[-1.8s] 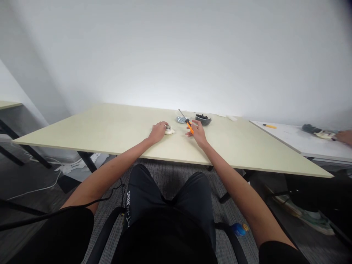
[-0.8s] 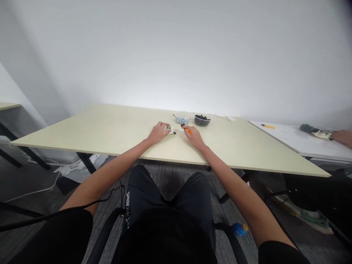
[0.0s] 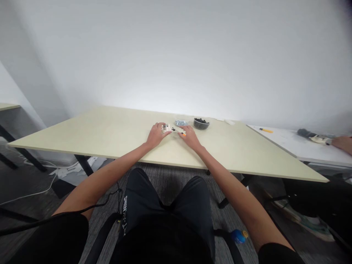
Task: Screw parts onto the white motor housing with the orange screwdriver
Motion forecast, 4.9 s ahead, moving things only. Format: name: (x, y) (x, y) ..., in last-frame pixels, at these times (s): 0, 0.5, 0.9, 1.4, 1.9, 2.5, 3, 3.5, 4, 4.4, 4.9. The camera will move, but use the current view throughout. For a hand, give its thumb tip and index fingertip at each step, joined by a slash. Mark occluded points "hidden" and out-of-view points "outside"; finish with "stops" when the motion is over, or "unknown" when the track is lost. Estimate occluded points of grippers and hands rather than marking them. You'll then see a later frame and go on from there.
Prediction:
orange and black screwdriver: (183, 134) (190, 138) stops
left hand: (170, 131)/(166, 125) (170, 131)/(165, 124) (169, 133)/(168, 125) (170, 132)/(167, 125) (169, 133)/(168, 126) (170, 136)/(167, 130) (172, 137)/(170, 130) (169, 131)/(167, 131) (168, 128)/(168, 130) (168, 129)/(169, 133) (169, 131)/(170, 133)
right hand: (178, 133)/(178, 127) (173, 128)/(174, 128) (174, 128)/(175, 129) (174, 129)/(175, 130) (175, 131)/(175, 130) (176, 134)/(174, 131) (176, 134)/(175, 132) (176, 131)/(174, 129) (174, 129)/(173, 129) (170, 131)/(170, 132) (171, 131)/(171, 133)

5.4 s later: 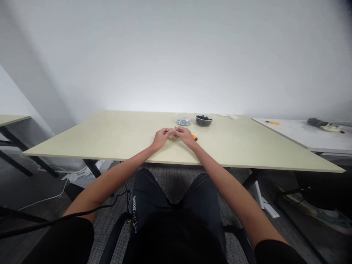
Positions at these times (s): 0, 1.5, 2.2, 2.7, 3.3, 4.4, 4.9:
right hand: (174, 131)/(174, 133) (174, 132)/(174, 134) (174, 133)/(174, 134) (174, 133)/(174, 134) (173, 133)/(174, 135) (188, 138)/(193, 136) (179, 134)/(177, 132)

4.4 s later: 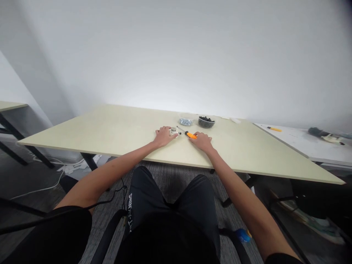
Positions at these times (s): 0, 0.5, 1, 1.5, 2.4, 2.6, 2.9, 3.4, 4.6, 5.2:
white motor housing: (174, 132) (175, 131) (176, 126) (178, 129) (178, 129) (178, 128) (178, 128) (178, 128) (182, 132) (182, 134)
left hand: (178, 134)/(172, 129) (177, 136)/(173, 133) (175, 130)/(173, 127) (178, 135)/(173, 133) (178, 133)/(172, 132) (178, 133)/(172, 133) (178, 133)/(172, 132) (176, 132)/(173, 130) (180, 137)/(177, 134) (180, 138)/(178, 135)
right hand: (189, 139)/(194, 137) (180, 134)/(178, 132) (183, 127)/(181, 129) (185, 128)/(185, 129) (187, 126)/(186, 128) (187, 126)/(185, 127) (187, 126)/(185, 127) (187, 127)/(186, 126) (186, 132)/(186, 131) (186, 131)/(186, 130)

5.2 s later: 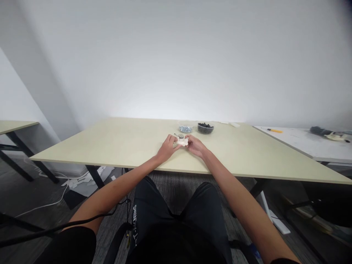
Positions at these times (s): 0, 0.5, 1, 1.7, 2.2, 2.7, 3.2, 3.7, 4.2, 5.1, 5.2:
left hand: (181, 145)/(178, 142) (181, 145)/(176, 133) (178, 147)/(175, 132) (174, 142)/(181, 135) (173, 142)/(180, 134) (172, 142)/(180, 134) stops
right hand: (185, 139)/(186, 138) (186, 138)/(187, 136) (183, 139)/(184, 138) (180, 141)/(181, 143) stops

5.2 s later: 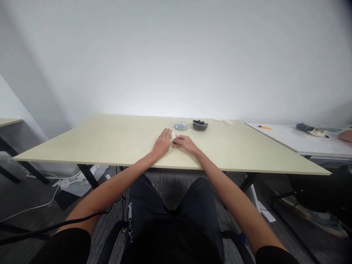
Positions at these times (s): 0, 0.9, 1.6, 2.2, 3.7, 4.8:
orange and black screwdriver: hidden hidden (182, 137) (185, 131) (190, 129) (192, 130)
white motor housing: (172, 136) (171, 137) (166, 138) (165, 136) (166, 139) (166, 138)
small black screw part: (174, 142) (175, 140) (171, 138) (170, 135) (171, 139) (171, 138)
left hand: (167, 140)/(172, 131) (169, 143)/(170, 131) (170, 141)/(164, 133) stops
right hand: (173, 140)/(175, 141) (177, 138)/(177, 139) (184, 140)/(184, 136) (186, 132)/(189, 129) (192, 127)/(197, 126) (196, 127)/(200, 125)

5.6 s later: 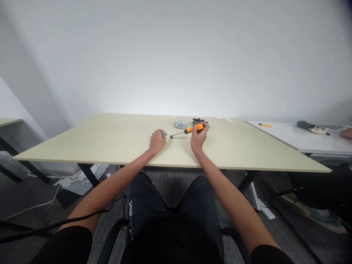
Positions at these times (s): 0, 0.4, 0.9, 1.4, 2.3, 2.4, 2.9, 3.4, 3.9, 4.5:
orange and black screwdriver: (192, 129) (189, 124) (176, 114) (171, 111) (186, 110) (192, 117) (189, 137) stops
small black screw part: (171, 137) (171, 136) (172, 135) (172, 136) (168, 132) (168, 132) (167, 130) (167, 132) stops
left hand: (163, 136)/(163, 132) (165, 135)/(164, 132) (166, 135)/(166, 131) (166, 136)/(167, 132) (163, 127)/(164, 131) (163, 127)/(163, 131) (163, 126)/(161, 132) (163, 126)/(162, 132) (165, 128)/(162, 134) (166, 128)/(160, 134)
right hand: (197, 124)/(200, 123) (191, 119)/(195, 118) (172, 114)/(174, 110) (169, 116)/(171, 108) (185, 106)/(190, 106) (192, 112)/(197, 114) (189, 139)/(194, 138) (172, 136)/(171, 129) (169, 136)/(169, 135) (170, 133)/(170, 132)

